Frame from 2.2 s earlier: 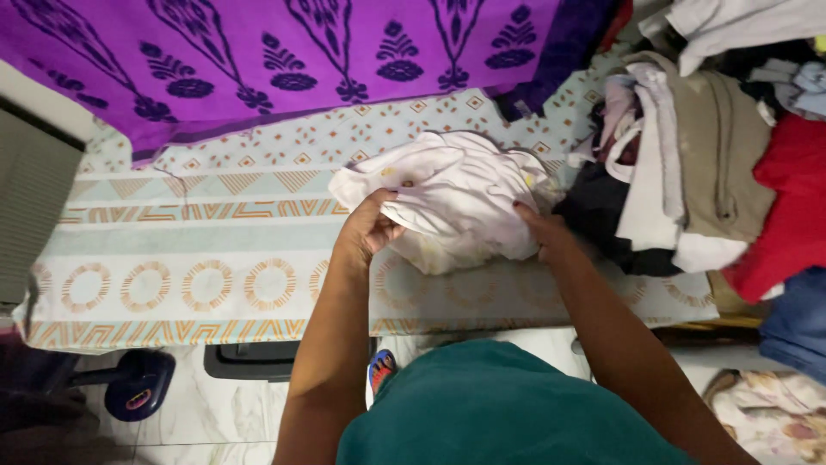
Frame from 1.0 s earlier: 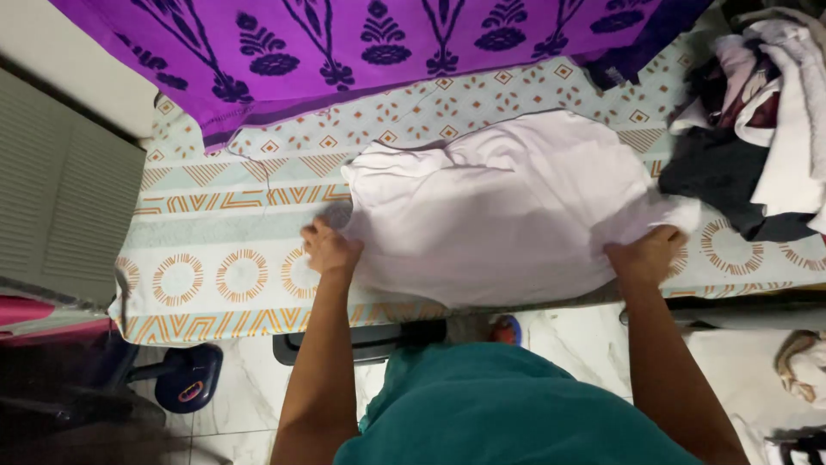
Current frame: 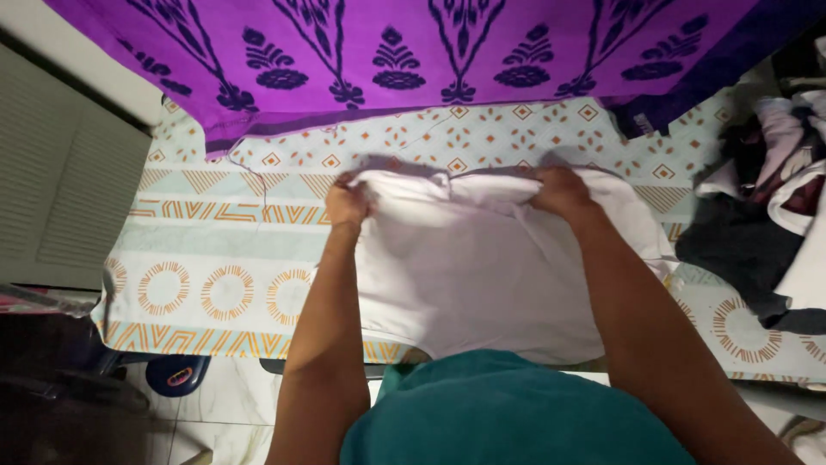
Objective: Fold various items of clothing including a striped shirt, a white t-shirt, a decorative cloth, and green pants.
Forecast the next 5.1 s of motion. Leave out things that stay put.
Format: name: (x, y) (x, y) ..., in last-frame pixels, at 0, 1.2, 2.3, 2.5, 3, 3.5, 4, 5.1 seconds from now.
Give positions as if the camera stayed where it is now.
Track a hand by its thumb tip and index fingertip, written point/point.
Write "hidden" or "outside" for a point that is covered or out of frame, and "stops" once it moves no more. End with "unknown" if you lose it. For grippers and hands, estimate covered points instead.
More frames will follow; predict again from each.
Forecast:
white t-shirt with small flowers: (484, 258) (502, 197) (496, 212) (490, 213) (496, 213) (494, 210) (488, 202) (484, 241)
left hand: (365, 183)/(359, 176) (355, 238)/(342, 215) (340, 234)/(337, 223) (338, 238)/(336, 225) (379, 242)/(375, 227) (453, 270)/(452, 265) (459, 261)/(454, 245) (391, 290)/(387, 260)
right hand: (536, 198)/(533, 177) (628, 246)/(639, 232) (636, 261)/(652, 245) (640, 265)/(637, 267) (691, 263)/(685, 277) (595, 311)/(601, 286) (663, 228)/(656, 215) (560, 253)/(548, 233)

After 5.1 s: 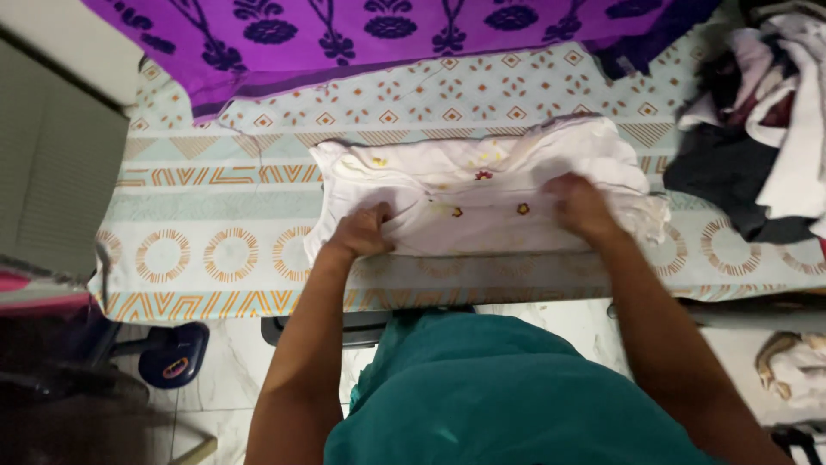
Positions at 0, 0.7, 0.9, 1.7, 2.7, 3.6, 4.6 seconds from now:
white t-shirt with small flowers: (484, 196) (481, 203) (477, 206) (478, 212) (477, 205) (488, 207) (491, 220)
left hand: (393, 245)/(388, 217) (362, 204)/(360, 187) (423, 224)/(418, 199) (439, 177)/(442, 168) (427, 191)/(431, 185) (346, 154)/(323, 163) (363, 187)/(329, 153)
right hand: (559, 209)/(547, 190) (517, 213)/(510, 196) (519, 208)/(501, 196) (507, 196)/(504, 170) (637, 197)/(642, 192) (647, 172)/(654, 173) (556, 226)/(577, 195)

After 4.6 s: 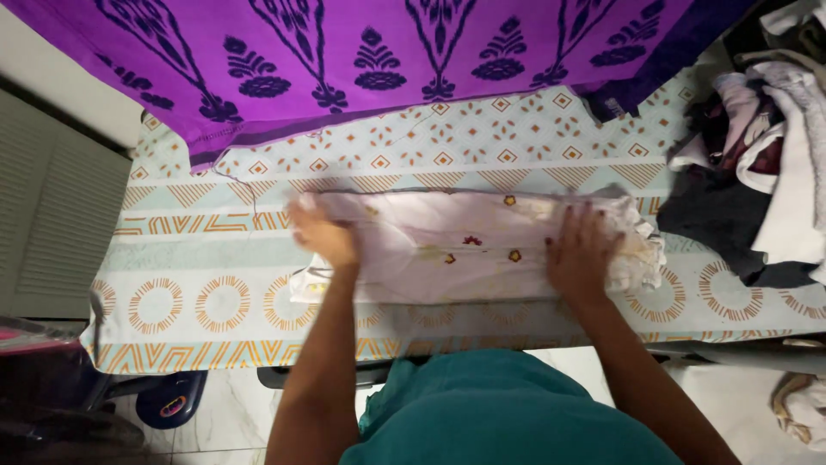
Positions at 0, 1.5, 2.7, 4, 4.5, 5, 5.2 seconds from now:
white t-shirt with small flowers: (475, 248) (437, 216) (433, 218) (425, 218) (428, 217) (421, 222) (417, 225)
left hand: (344, 222)/(307, 192) (372, 188)/(362, 171) (534, 241)/(540, 200) (541, 160)/(533, 166) (538, 148)/(539, 158) (576, 223)/(581, 189) (569, 248)/(568, 205)
right hand: (539, 249)/(557, 217) (573, 170)/(574, 150) (627, 178)/(632, 167) (588, 148)/(585, 143) (574, 186)/(560, 161) (614, 176)/(629, 158) (596, 188)/(604, 164)

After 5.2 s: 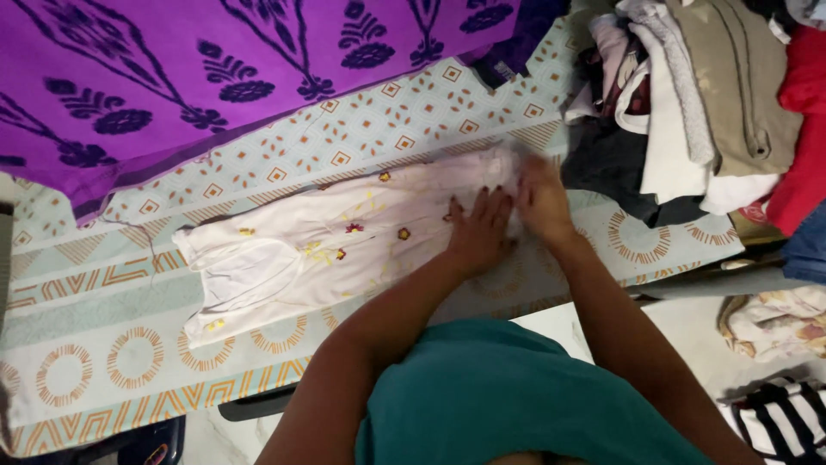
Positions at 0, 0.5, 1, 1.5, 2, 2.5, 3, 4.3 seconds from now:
white t-shirt with small flowers: (359, 240) (371, 236) (372, 221) (381, 209) (353, 214) (352, 217) (357, 226) (375, 227)
left hand: (514, 244)/(507, 200) (503, 207)/(502, 192) (508, 224)/(515, 188) (467, 184)/(458, 160) (396, 200)/(371, 171) (392, 211)/(374, 179) (399, 206)/(374, 175) (334, 225)/(329, 210)
right hand: (531, 180)/(534, 156) (537, 189)/(533, 197) (562, 161)/(577, 154) (510, 154)/(509, 128) (457, 172)/(454, 152) (458, 177)/(454, 149) (468, 161)/(492, 144) (394, 218)/(379, 202)

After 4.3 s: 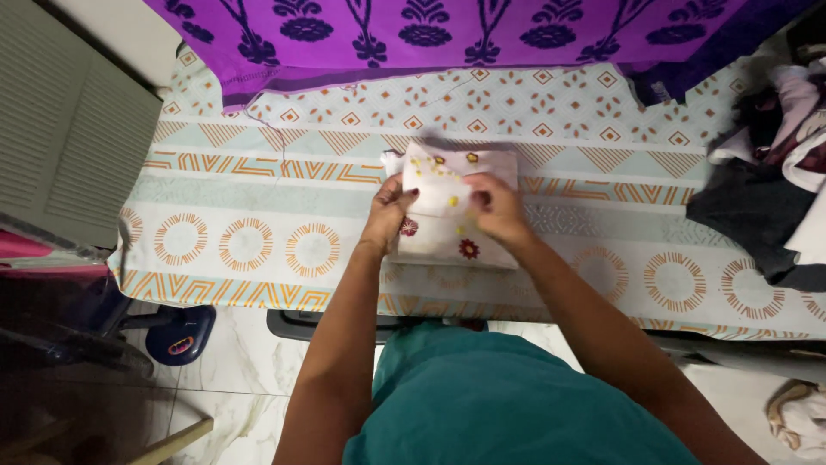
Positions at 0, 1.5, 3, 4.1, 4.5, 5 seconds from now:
white t-shirt with small flowers: (454, 207) (456, 213) (658, 248) outside outside outside
left hand: (415, 194)/(414, 178) (425, 197)/(407, 182) (685, 255)/(707, 222) outside outside outside
right hand: (475, 203)/(466, 184) (456, 241)/(455, 204) (800, 314)/outside outside outside outside

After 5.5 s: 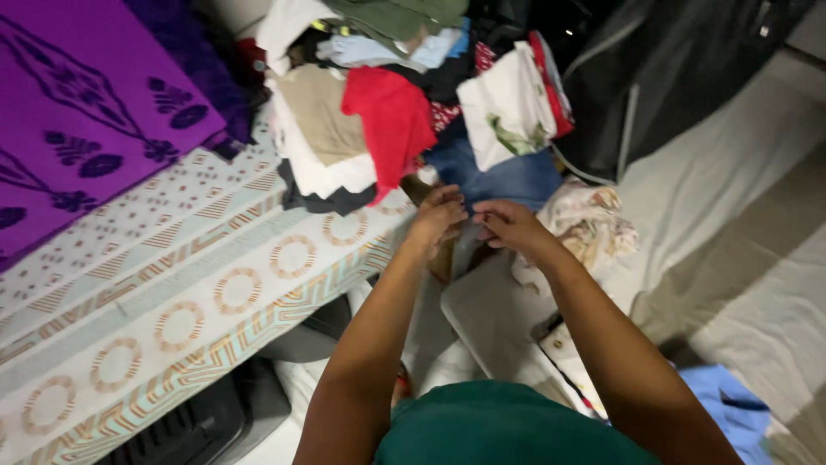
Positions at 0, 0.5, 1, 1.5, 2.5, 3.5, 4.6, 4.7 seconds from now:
white cloth with green print: (506, 106) (506, 106) (538, 26) outside (93, 147) (20, 176) outside outside
red printed cloth: (552, 84) (552, 84) (552, 84) (482, 102) (215, 170) outside stops
left hand: (458, 201)/(458, 187) (477, 149)/(478, 139) (518, 118)/(511, 116) (425, 85)/(424, 76) (162, 186)/(136, 168) (174, 211)/(170, 209) (97, 204)/(96, 211) (27, 222)/(43, 221)
right hand: (486, 216)/(478, 208) (499, 159)/(491, 150) (541, 122)/(533, 112) (470, 103)/(473, 81) (258, 169)/(252, 161) (208, 210)/(216, 204) (129, 184)/(111, 175) (49, 187)/(22, 175)

